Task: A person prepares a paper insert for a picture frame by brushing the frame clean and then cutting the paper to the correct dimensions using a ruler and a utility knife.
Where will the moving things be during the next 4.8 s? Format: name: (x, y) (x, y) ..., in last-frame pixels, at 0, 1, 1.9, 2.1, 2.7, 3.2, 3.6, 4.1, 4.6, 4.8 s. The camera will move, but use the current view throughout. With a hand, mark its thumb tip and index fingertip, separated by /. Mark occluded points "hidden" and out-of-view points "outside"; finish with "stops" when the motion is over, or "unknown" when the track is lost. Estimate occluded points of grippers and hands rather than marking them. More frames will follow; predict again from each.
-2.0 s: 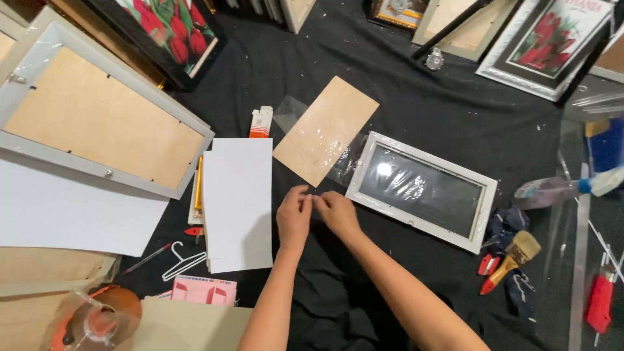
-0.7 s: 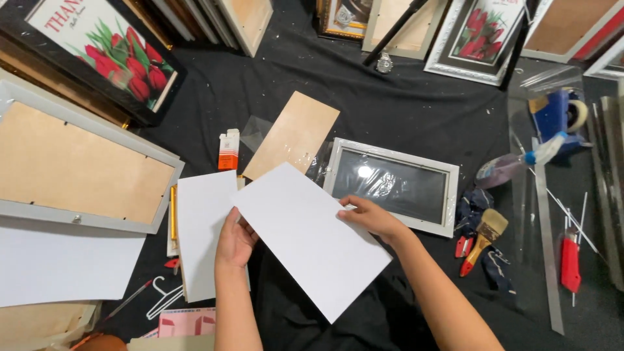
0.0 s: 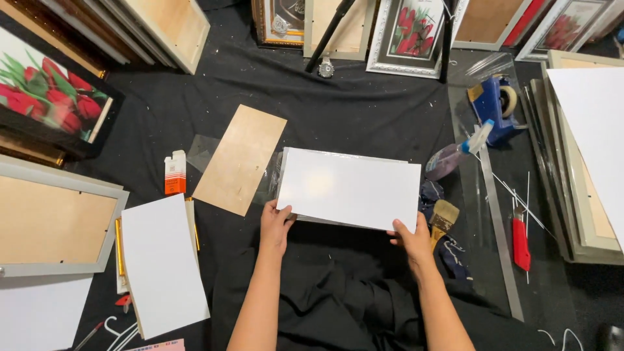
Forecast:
left hand: (293, 206)/(284, 201) (276, 215)/(275, 206) (290, 218)/(281, 206) (289, 218)/(278, 204) (285, 219)/(279, 212) (280, 217)/(277, 212) (284, 217)/(281, 211) (288, 214)/(278, 203) (283, 212)/(270, 203) (282, 211)/(268, 202)
right hand: (396, 222)/(406, 211) (389, 208)/(400, 199) (395, 211)/(402, 207) (399, 213)/(402, 208) (399, 219)/(402, 213) (397, 215)/(403, 212) (409, 216)/(413, 211) (398, 216)/(403, 212) (395, 216)/(399, 211) (391, 212)/(396, 211)

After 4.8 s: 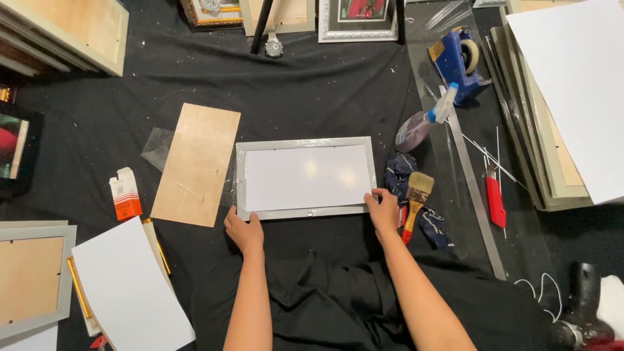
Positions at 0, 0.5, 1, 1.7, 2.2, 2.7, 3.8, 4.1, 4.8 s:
white rectangular paper insert: (308, 177) (315, 180) (320, 196) (372, 210) (366, 215) (363, 219) (396, 187) (392, 166) (382, 157)
spray bottle with blue and white nozzle: (423, 121) (423, 121) (423, 121) (423, 121) (426, 126) (405, 72) stops
left hand: (251, 217)/(234, 209) (255, 204)/(245, 203) (266, 213)/(260, 206) (333, 229)/(317, 211) (433, 155)/(420, 111) (408, 96)/(400, 68) (353, 198)/(348, 194) (358, 161)/(354, 155) (349, 153)/(343, 145)
right hand: (365, 196)/(371, 193) (374, 192)/(376, 187) (387, 218)/(389, 208) (444, 227)/(443, 221) (429, 186)/(432, 192) (422, 178)/(422, 178) (482, 194)/(478, 188) (478, 214)/(490, 212) (473, 213)/(479, 210)

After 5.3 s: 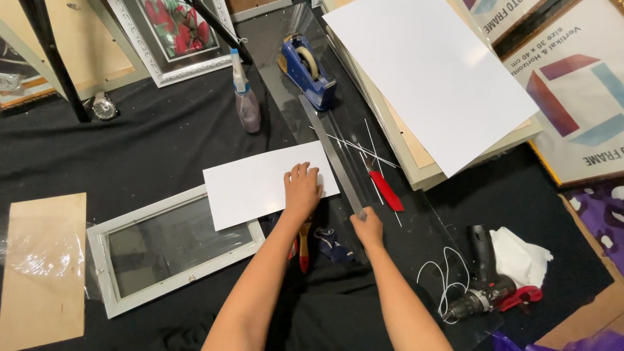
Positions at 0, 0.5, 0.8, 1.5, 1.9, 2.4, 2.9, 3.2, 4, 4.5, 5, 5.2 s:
long metal ruler: (347, 187) (345, 180) (341, 174) (337, 166) (343, 162) (355, 159) (350, 166) (336, 177) stops
blue tape dispenser: (307, 72) (307, 72) (303, 62) (275, 31) stops
left hand: (319, 187)/(316, 171) (332, 112)/(342, 98) (322, 89)/(327, 88) (287, 86)/(309, 52) (314, 176)/(314, 153) (353, 149)/(353, 129) (316, 178)/(314, 158) (324, 179)/(321, 158) (328, 169)/(320, 142) stops
right hand: (351, 217)/(360, 214) (345, 193)/(356, 183) (342, 184)/(349, 172) (337, 178)/(342, 162) (343, 174)/(348, 162) (353, 168)/(360, 155) (346, 175)/(353, 162) (337, 191)/(343, 178) (338, 196)/(344, 184) stops

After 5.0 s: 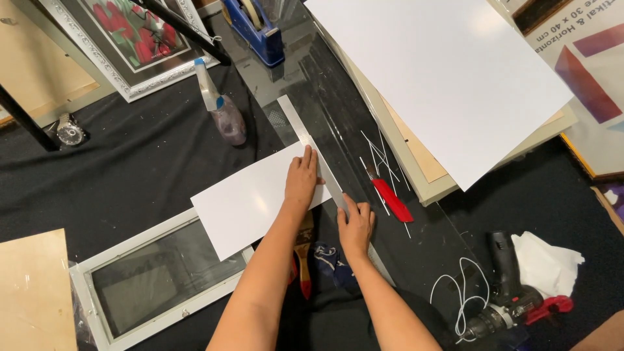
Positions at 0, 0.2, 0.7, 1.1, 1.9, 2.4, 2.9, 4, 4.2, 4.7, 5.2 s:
red utility knife: (390, 196) (390, 196) (390, 196) (390, 196) (385, 192) (327, 151) (322, 151) (347, 194) (352, 204) (333, 157) (322, 150)
left hand: (325, 182)/(314, 152) (324, 181)/(313, 152) (326, 182)/(314, 151) (325, 181)/(314, 151) (329, 181)/(314, 150) (317, 164)/(311, 147) (312, 164)/(310, 148) (326, 181)/(310, 148) (326, 182)/(311, 148) (317, 171)/(310, 148) (312, 165)/(309, 148)
right hand: (341, 211)/(345, 198) (340, 210)/(344, 197) (340, 211)/(344, 197) (340, 211)/(344, 197) (377, 196)/(387, 183) (325, 158)/(326, 142) (323, 158)/(322, 143) (348, 202)/(345, 187) (355, 214)/(352, 199) (330, 163)/(331, 148) (322, 156)/(321, 144)

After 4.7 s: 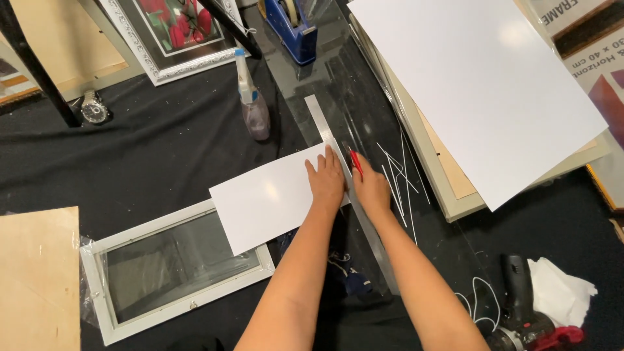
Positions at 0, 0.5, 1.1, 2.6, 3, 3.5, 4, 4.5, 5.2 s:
red utility knife: (357, 165) (345, 156) (353, 173) (346, 154) (350, 167) (361, 191) (379, 223) (350, 154) (355, 178)
left hand: (339, 177)/(334, 153) (334, 171)/(333, 152) (338, 174)/(333, 153) (336, 173)/(333, 153) (333, 172)/(333, 153) (343, 188)/(333, 153) (344, 189)/(334, 153) (337, 176)/(334, 153) (336, 176)/(333, 153)
right hand: (354, 170)/(356, 155) (346, 162)/(345, 149) (353, 179)/(352, 165) (346, 159)/(345, 147) (351, 173)/(350, 162) (364, 201)/(363, 187) (382, 233)/(378, 218) (349, 161)/(349, 148) (358, 187)/(356, 174)

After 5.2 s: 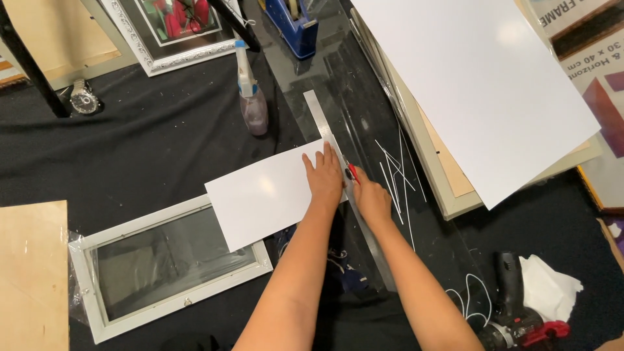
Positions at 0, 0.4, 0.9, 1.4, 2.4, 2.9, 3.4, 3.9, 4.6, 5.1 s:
red utility knife: (354, 175) (374, 216) (348, 152) (347, 157) (371, 174) (346, 153) (359, 185) (381, 205) (347, 156) (360, 187)
left hand: (335, 173)/(332, 150) (343, 188)/(332, 150) (341, 181)/(332, 150) (333, 171)/(332, 151) (343, 185)/(332, 152) (333, 170)/(332, 150) (336, 178)/(332, 151) (339, 183)/(331, 151) (334, 170)/(332, 150) (333, 172)/(332, 151)
right hand: (357, 184)/(355, 172) (377, 225)/(373, 210) (348, 159)/(348, 146) (346, 162)/(346, 152) (368, 181)/(367, 167) (346, 158)/(345, 147) (360, 193)/(358, 180) (379, 212)/(377, 198) (346, 163)/(344, 152) (362, 196)/(360, 183)

